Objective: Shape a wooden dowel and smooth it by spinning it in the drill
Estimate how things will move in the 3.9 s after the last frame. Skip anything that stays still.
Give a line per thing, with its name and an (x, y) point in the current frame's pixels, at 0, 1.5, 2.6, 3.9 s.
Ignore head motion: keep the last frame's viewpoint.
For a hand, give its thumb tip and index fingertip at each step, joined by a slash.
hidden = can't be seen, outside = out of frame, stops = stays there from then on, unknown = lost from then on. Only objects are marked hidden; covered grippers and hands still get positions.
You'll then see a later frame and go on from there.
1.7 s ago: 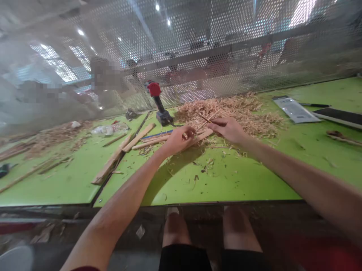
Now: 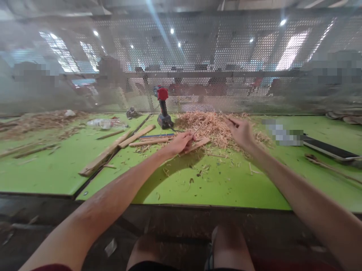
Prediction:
small carving knife: (231, 120) (212, 131) (211, 134) (251, 120)
right hand: (225, 120)/(221, 122) (211, 133)/(207, 134) (208, 136)/(203, 135) (242, 117)/(239, 120)

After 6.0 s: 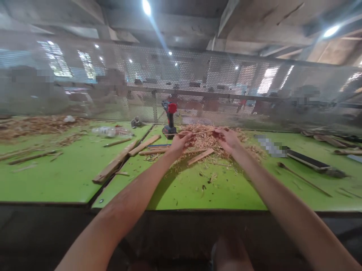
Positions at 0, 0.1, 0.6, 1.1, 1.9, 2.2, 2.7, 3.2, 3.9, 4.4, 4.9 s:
thin wooden dowel: (195, 132) (190, 133) (191, 135) (195, 136) (195, 136) (195, 136) (193, 135) (186, 134) (177, 131) (176, 133) (184, 135)
thin pale wooden stick: (209, 131) (207, 133) (208, 136) (207, 137) (207, 138) (208, 138) (206, 138) (204, 138) (203, 136) (206, 136) (209, 128)
left hand: (193, 133)/(190, 134) (191, 133)/(190, 133) (193, 136)/(191, 136) (190, 136)/(184, 133) (192, 136)/(187, 133) (193, 137)/(188, 134) (193, 136)/(187, 134) (191, 135)/(185, 133) (186, 131)/(178, 131) (184, 133)/(178, 133) (184, 146)/(186, 144)
right hand: (214, 128)/(214, 131) (213, 128)/(212, 129) (214, 137)/(217, 134) (210, 140)/(215, 137) (213, 140)/(215, 138) (212, 140)/(216, 138) (212, 141)/(217, 139) (210, 140)/(214, 140) (213, 141)/(216, 139) (217, 139)/(219, 137) (218, 137)/(220, 134)

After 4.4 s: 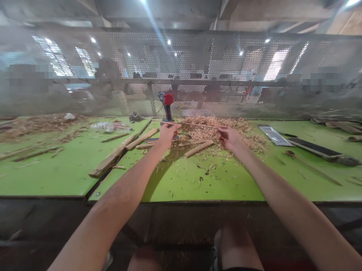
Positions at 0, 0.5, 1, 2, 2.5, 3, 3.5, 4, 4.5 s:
thin wooden dowel: (174, 124) (183, 127) (184, 124) (190, 125) (189, 127) (189, 128) (190, 129) (188, 129) (193, 130)
thin pale wooden stick: (206, 126) (208, 118) (209, 119) (206, 131) (205, 130) (205, 129) (209, 129) (213, 115) (307, 140)
left hand: (182, 125)/(176, 125) (183, 138)/(185, 135) (184, 136)/(184, 139) (188, 134)/(186, 139) (185, 129)/(184, 132) (183, 128)/(183, 131) (183, 128)/(183, 129) (182, 129)/(182, 130) (185, 128)/(185, 129)
right hand: (218, 130)/(219, 127) (218, 127)/(220, 124) (219, 126)/(219, 123) (212, 136)/(214, 135) (212, 135)/(214, 134) (213, 133)/(213, 131) (217, 130)/(216, 129) (224, 124)/(222, 121) (313, 139)/(316, 140)

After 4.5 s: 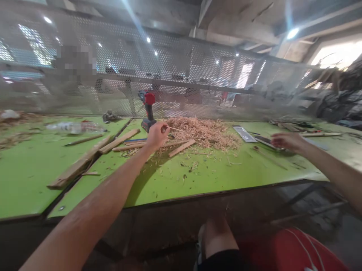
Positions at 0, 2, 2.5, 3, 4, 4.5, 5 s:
small carving knife: hidden hidden (199, 122) (193, 124) (178, 128) stops
left hand: (168, 128)/(168, 129) (168, 133)/(169, 134) (167, 133)/(168, 135) (167, 134)/(167, 135) (170, 129)/(168, 129) (178, 133)/(173, 137) (181, 134)/(174, 138)
right hand: (269, 135)/(271, 136) (199, 130)/(200, 127) (192, 128)/(193, 124) unknown

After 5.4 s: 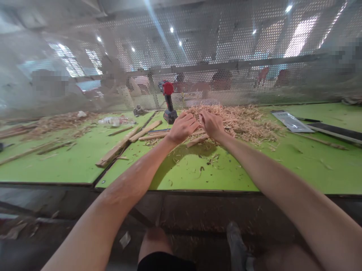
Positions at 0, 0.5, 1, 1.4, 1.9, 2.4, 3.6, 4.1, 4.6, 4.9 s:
left hand: (202, 124)/(195, 129) (202, 124)/(195, 128) (200, 122)/(194, 127) (199, 122)/(194, 127) (199, 123)/(194, 128) (200, 124)/(194, 127) (194, 121)/(194, 125) stops

